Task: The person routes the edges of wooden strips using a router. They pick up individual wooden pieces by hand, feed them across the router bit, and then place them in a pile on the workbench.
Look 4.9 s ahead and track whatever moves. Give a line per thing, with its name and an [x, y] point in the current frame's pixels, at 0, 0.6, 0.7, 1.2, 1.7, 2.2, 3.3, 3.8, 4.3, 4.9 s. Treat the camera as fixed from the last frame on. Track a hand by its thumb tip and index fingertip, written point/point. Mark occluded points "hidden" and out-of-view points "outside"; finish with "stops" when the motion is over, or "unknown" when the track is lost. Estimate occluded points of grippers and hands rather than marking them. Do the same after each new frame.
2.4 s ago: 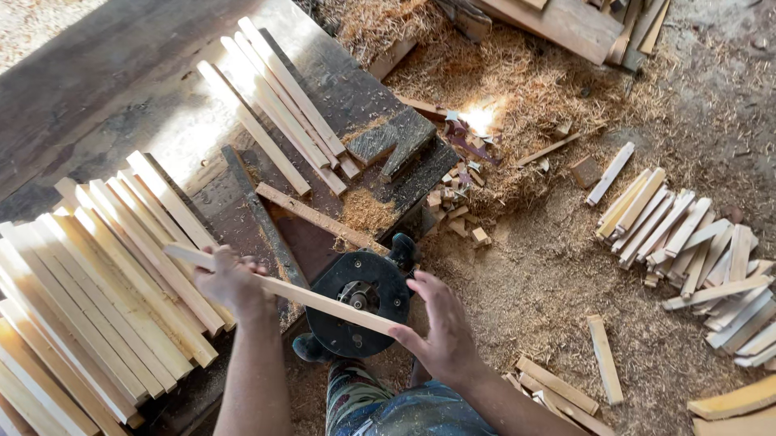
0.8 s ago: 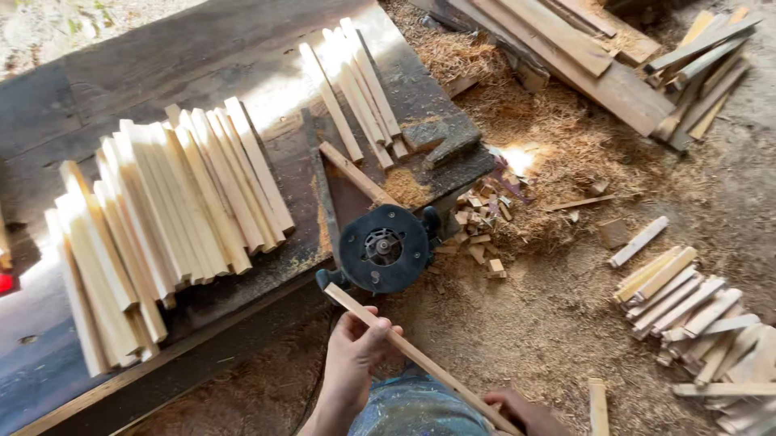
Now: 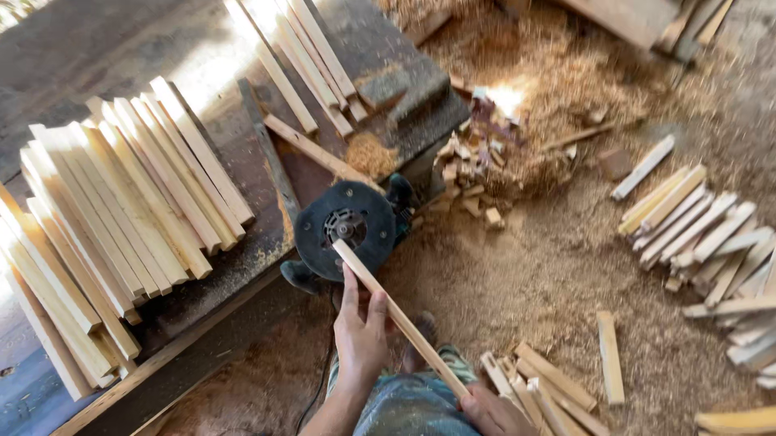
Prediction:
long pale wooden strip: [404, 322] [403, 313] [404, 312] [397, 303] [385, 288] [368, 267] [303, 216] [297, 207] [291, 202] [260, 172]
left hand: [381, 293]/[348, 264] [382, 280]/[348, 257] [381, 278]/[347, 255] [377, 270]/[337, 247] [364, 258]/[323, 236] [345, 240]/[308, 219] [270, 183]/[251, 171] [250, 154]/[256, 149] [234, 137]/[242, 131] [205, 113]/[210, 112]
right hand: [470, 397]/[465, 408] [470, 384]/[474, 406] [469, 381]/[472, 403] [464, 371]/[466, 391] [454, 355]/[460, 380] [434, 332]/[444, 354] [362, 274]/[378, 303] [355, 268]/[375, 297] [366, 278]/[398, 256] [333, 247]/[365, 205]

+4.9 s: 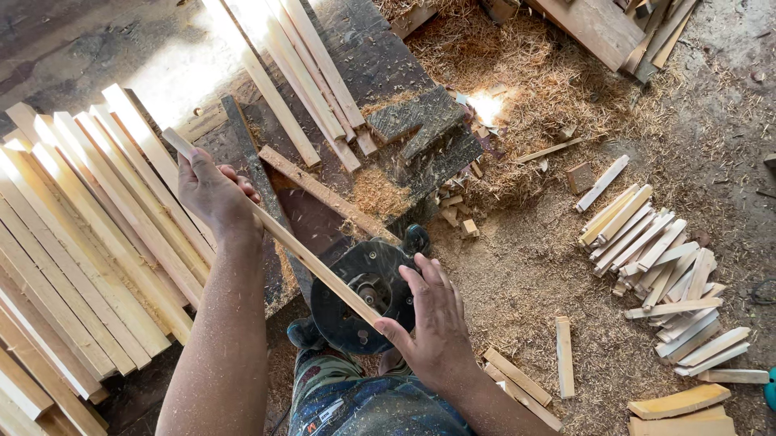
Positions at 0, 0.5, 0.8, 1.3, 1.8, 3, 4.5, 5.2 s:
long pale wooden strip: [276, 230] [243, 211] [223, 203] [282, 311] [451, 363] [437, 379] [443, 376] [431, 364]
left hand: [192, 152]/[191, 144] [150, 137]/[163, 136] [99, 169]/[119, 164] [103, 323]/[102, 292] [320, 412]/[281, 363] [423, 368]/[371, 335] [427, 354]/[376, 320] [411, 340]/[356, 310]
right hand: [380, 322]/[407, 267] [353, 293]/[377, 240] [358, 240]/[382, 197] [451, 306]/[473, 272] [564, 350]/[572, 313] [493, 421]/[473, 416] [502, 433]/[479, 413] [494, 422]/[472, 404]

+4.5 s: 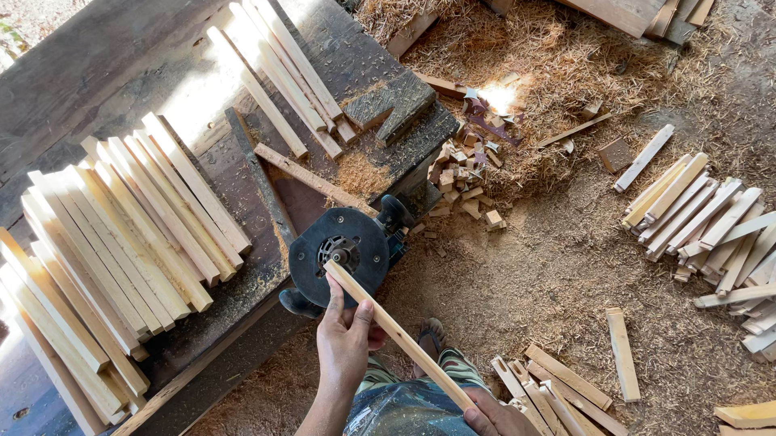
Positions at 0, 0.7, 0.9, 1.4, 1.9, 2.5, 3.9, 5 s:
long pale wooden strip: [400, 337] [384, 322] [377, 314] [338, 274] [298, 242] [288, 233] [239, 186] [218, 282]
left hand: [364, 302]/[327, 274] [349, 287]/[308, 264] [340, 276]/[301, 256] [304, 242]/[271, 225] [262, 206]/[240, 193] [235, 185]/[216, 176] [189, 139]/[177, 132] [122, 294]/[139, 260]
right hand: [470, 404]/[455, 389] [454, 387]/[444, 376] [445, 378]/[437, 368] [403, 337]/[400, 340] [357, 298]/[374, 328] [350, 300]/[363, 305] [303, 258]/[323, 211] [365, 278]/[372, 239]

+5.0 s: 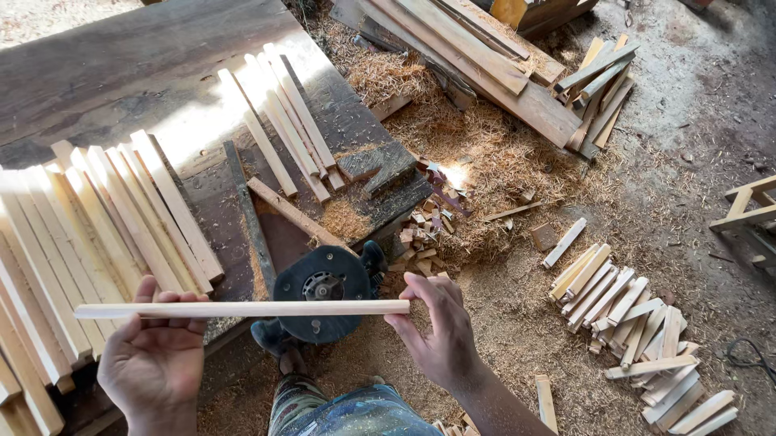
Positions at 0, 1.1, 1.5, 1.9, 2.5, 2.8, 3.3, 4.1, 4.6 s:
long pale wooden strip: [245, 309] [408, 401] [402, 400] [394, 405] [387, 400] [387, 398] [370, 366] [291, 274] [289, 274]
left hand: [129, 316]/[148, 281] [360, 378]/[354, 351] [366, 365]/[330, 339] [367, 359]/[340, 329] [357, 344]/[334, 321] [356, 343]/[336, 319] [337, 321]/[314, 298] [255, 236]/[235, 223] [238, 221]/[219, 209]
right hand: [387, 316]/[408, 278] outside/[476, 434] outside outside outside outside outside [347, 337]/[361, 372] [361, 356]/[379, 334]

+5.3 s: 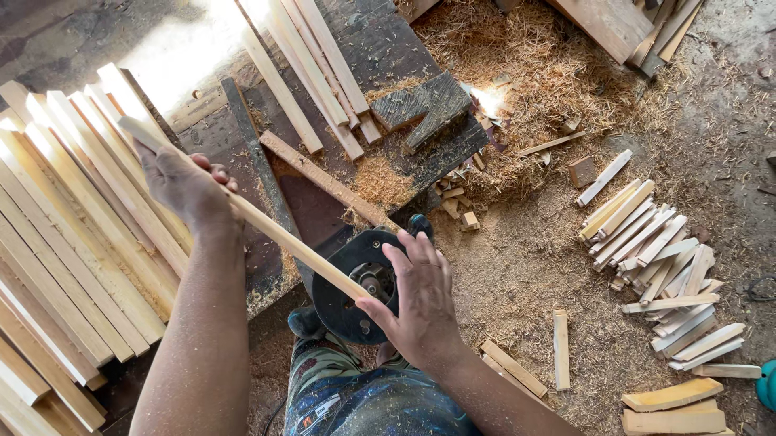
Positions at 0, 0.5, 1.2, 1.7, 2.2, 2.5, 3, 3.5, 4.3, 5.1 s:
long pale wooden strip: [249, 211] [145, 193] [434, 349] [449, 379] [412, 287] [414, 295] [447, 331] [413, 274] [489, 354] [509, 401]
left hand: [158, 156]/[136, 146] outside [385, 419]/[363, 356] [438, 400]/[427, 341] [438, 338]/[449, 294] [446, 346]/[445, 303] [473, 394]/[483, 346] [434, 321]/[437, 277] outside/[492, 401] outside/[506, 375]
right hand: [361, 304]/[391, 245] [360, 225]/[369, 193] [516, 350]/[521, 339] [480, 422]/[465, 403] [443, 337]/[444, 287] [449, 343]/[448, 295] [481, 379]/[481, 330] [448, 327]/[447, 280] [522, 407]/[513, 365] [543, 418]/[504, 403]

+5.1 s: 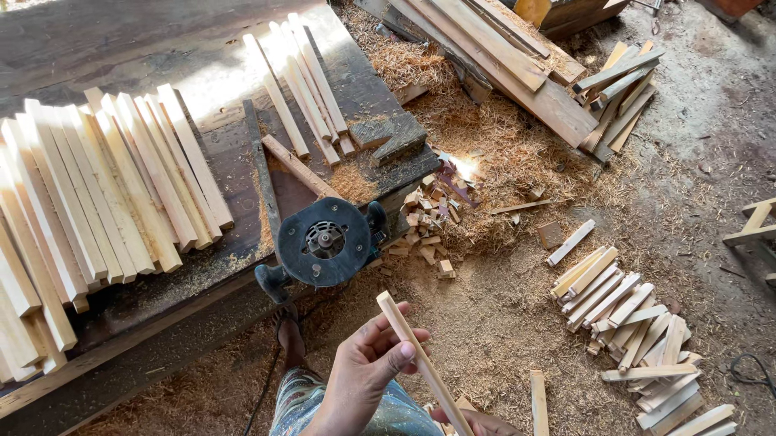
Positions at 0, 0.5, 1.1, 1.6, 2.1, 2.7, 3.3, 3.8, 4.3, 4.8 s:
long pale wooden strip: [427, 369] [418, 366] [410, 356] [384, 345] [391, 332] [352, 251] [351, 252] [349, 254] [352, 262] [359, 275]
left hand: [411, 341]/[407, 307] [402, 335]/[394, 324] [380, 321]/[385, 314] [346, 302]/[343, 306] [356, 312]/[359, 294] [364, 300]/[366, 256] [367, 301]/[364, 261] [369, 304]/[365, 263] [372, 312]/[368, 271] [380, 329]/[376, 287]

